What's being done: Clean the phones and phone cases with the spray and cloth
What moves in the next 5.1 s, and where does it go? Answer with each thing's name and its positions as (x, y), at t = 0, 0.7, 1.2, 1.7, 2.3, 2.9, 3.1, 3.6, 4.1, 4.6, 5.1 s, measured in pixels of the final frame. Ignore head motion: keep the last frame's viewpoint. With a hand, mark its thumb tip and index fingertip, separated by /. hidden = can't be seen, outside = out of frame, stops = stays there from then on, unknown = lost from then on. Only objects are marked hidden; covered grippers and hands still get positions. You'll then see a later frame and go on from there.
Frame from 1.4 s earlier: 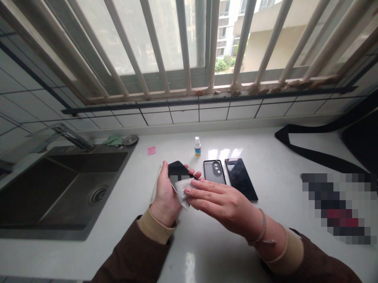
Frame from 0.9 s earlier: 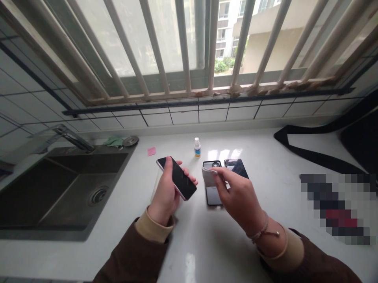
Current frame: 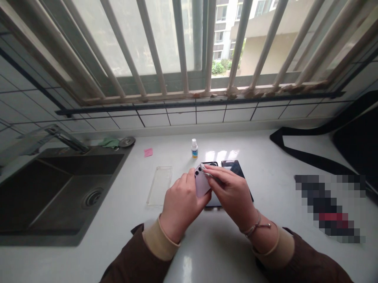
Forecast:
lilac smartphone: (201, 184) (202, 195) (203, 195) (193, 180) (198, 192) (191, 184) (196, 187) (156, 166) (161, 177) (163, 175) (167, 172)
white cleaning cloth: (206, 170) (212, 165) (204, 170) (187, 198) (192, 176) (193, 179) (206, 166) (205, 165) (204, 166) (198, 178) (194, 190)
clear phone case: (159, 186) (159, 186) (159, 186) (159, 186) (159, 186) (159, 186) (159, 186) (159, 186) (169, 176) (171, 174) (176, 170)
left hand: (207, 189)/(195, 169) (194, 170)/(218, 185) (198, 173)/(216, 182) (186, 167)/(203, 173) (190, 168)/(209, 172) (182, 164)/(201, 167) (191, 168)/(202, 169) (165, 168)/(155, 155) (168, 180)/(158, 176) (171, 179)/(159, 172) (175, 175)/(165, 169)
right hand: (211, 177)/(203, 171) (213, 168)/(209, 166) (212, 177)/(201, 170) (198, 204)/(183, 206) (206, 189)/(190, 182) (206, 187)/(192, 185) (215, 177)/(203, 170) (217, 175)/(204, 166) (216, 176)/(204, 168) (208, 185)/(195, 178) (202, 192)/(191, 190)

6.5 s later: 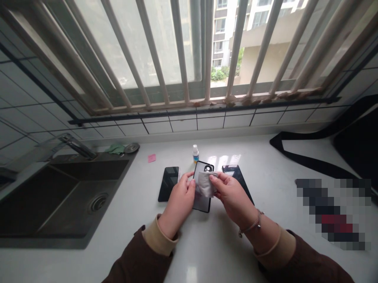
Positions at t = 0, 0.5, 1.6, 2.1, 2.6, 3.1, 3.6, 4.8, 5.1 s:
white cleaning cloth: (205, 184) (206, 187) (216, 174) (203, 180) (195, 194) (209, 179) (196, 199) (190, 215) (193, 215)
black-rimmed translucent phone case: (203, 189) (201, 177) (198, 187) (203, 196) (198, 191) (202, 209) (198, 194) (197, 192) (195, 189)
left hand: (194, 180)/(195, 172) (202, 181)/(204, 183) (203, 181)/(199, 173) (199, 181)/(204, 169) (190, 172)/(207, 178) (199, 180)/(217, 198) (191, 173)/(206, 179) (193, 173)/(206, 181) (189, 172)/(205, 181)
right hand: (209, 175)/(205, 177) (207, 179)/(203, 182) (218, 168)/(213, 168) (211, 184)/(201, 177) (202, 196)/(192, 196) (215, 180)/(206, 174) (201, 196)/(190, 196) (197, 208)/(186, 214) (202, 210)/(190, 215)

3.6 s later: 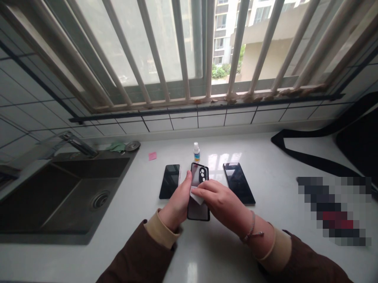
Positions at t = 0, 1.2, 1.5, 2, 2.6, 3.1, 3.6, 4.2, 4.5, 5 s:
white cleaning cloth: (197, 196) (192, 211) (194, 212) (213, 172) (195, 203) (206, 177) (194, 201) (208, 184) (216, 168) (215, 170)
black-rimmed translucent phone case: (199, 191) (198, 189) (195, 186) (199, 196) (190, 183) (199, 195) (186, 181) (194, 200) (200, 213) (193, 202)
left hand: (192, 170)/(207, 176) (194, 171)/(207, 179) (190, 169)/(206, 178) (195, 172)/(212, 183) (181, 166)/(198, 175) (197, 174)/(204, 172) (178, 165)/(189, 169) unknown
right hand: (202, 193)/(191, 193) (199, 204)/(188, 211) (203, 206)/(192, 212) (219, 174)/(209, 168) (202, 199)/(192, 202) (215, 181)/(204, 177) (201, 200)/(193, 204) (209, 179)/(204, 180) (222, 166)/(215, 165) (218, 172)/(210, 170)

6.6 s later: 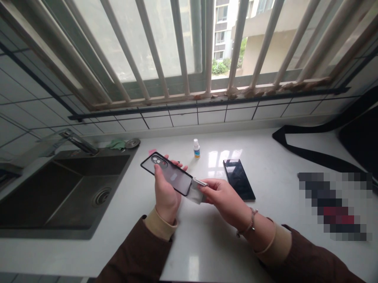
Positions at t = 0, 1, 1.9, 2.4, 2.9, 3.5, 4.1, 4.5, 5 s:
white cleaning cloth: (196, 191) (200, 189) (204, 177) (192, 191) (199, 206) (195, 181) (215, 165) (194, 187) (188, 215)
black-rimmed translucent phone case: (167, 174) (195, 182) (198, 206) (195, 193) (186, 183) (193, 190) (190, 185) (172, 178) (166, 176)
left hand: (158, 163)/(169, 158) (181, 164)/(193, 167) (196, 172)/(210, 180) (183, 165)/(205, 176) (173, 162)/(182, 155) (182, 164)/(198, 167) (175, 162)/(191, 161) (152, 162)/(166, 156) (146, 163)/(153, 157)
right hand: (196, 186)/(190, 188) (202, 182)/(198, 186) (212, 182)/(198, 169) (200, 200)/(186, 195) (203, 204)/(193, 201) (207, 187)/(193, 182) (218, 169)/(211, 163) (200, 192)/(189, 186) (195, 216)/(179, 216)

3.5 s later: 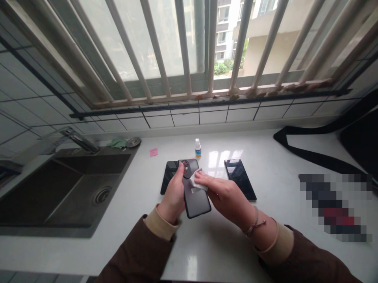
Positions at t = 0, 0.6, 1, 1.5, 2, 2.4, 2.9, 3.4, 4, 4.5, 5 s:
white cleaning cloth: (197, 180) (217, 165) (195, 186) (190, 214) (193, 204) (205, 186) (192, 207) (207, 187) (209, 184) (222, 161) (230, 164)
black-rimmed translucent phone case: (194, 189) (192, 185) (173, 177) (168, 175) (178, 179) (174, 177) (192, 176) (204, 179) (204, 180) (205, 179) (201, 176)
black smartphone: (240, 178) (240, 178) (240, 178) (240, 178) (240, 178) (240, 178) (240, 178) (240, 178) (240, 178) (240, 178) (240, 186)
left hand: (184, 163)/(199, 167) (177, 161)/(193, 160) (153, 161)/(167, 156) (148, 162)/(154, 156) (157, 162)/(166, 159) (153, 162)/(164, 159) unknown
right hand: (209, 187)/(194, 181) (219, 169)/(212, 163) (202, 192)/(190, 185) (197, 215)/(181, 215) (201, 200)/(198, 201) (205, 186)/(205, 186) (198, 202)/(194, 203) (209, 181)/(209, 180) (213, 179)/(213, 180) (226, 158)/(227, 159) (236, 162)/(235, 161)

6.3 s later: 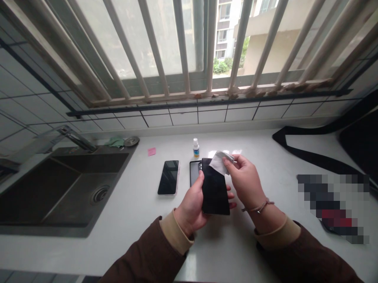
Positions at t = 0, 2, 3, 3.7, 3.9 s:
white cleaning cloth: (220, 163) (204, 169) (210, 166) (197, 180) (209, 167)
black smartphone: (215, 188) (208, 184) (210, 185) (191, 171) (205, 181)
left hand: (202, 171)/(226, 180) (197, 166)/(211, 166) (202, 168)/(215, 169) (181, 160)/(199, 160) (196, 164)/(211, 167)
right hand: (225, 157)/(226, 159) (212, 177)/(199, 167) (217, 175)/(205, 165) (209, 184)/(193, 181) (218, 175)/(205, 165)

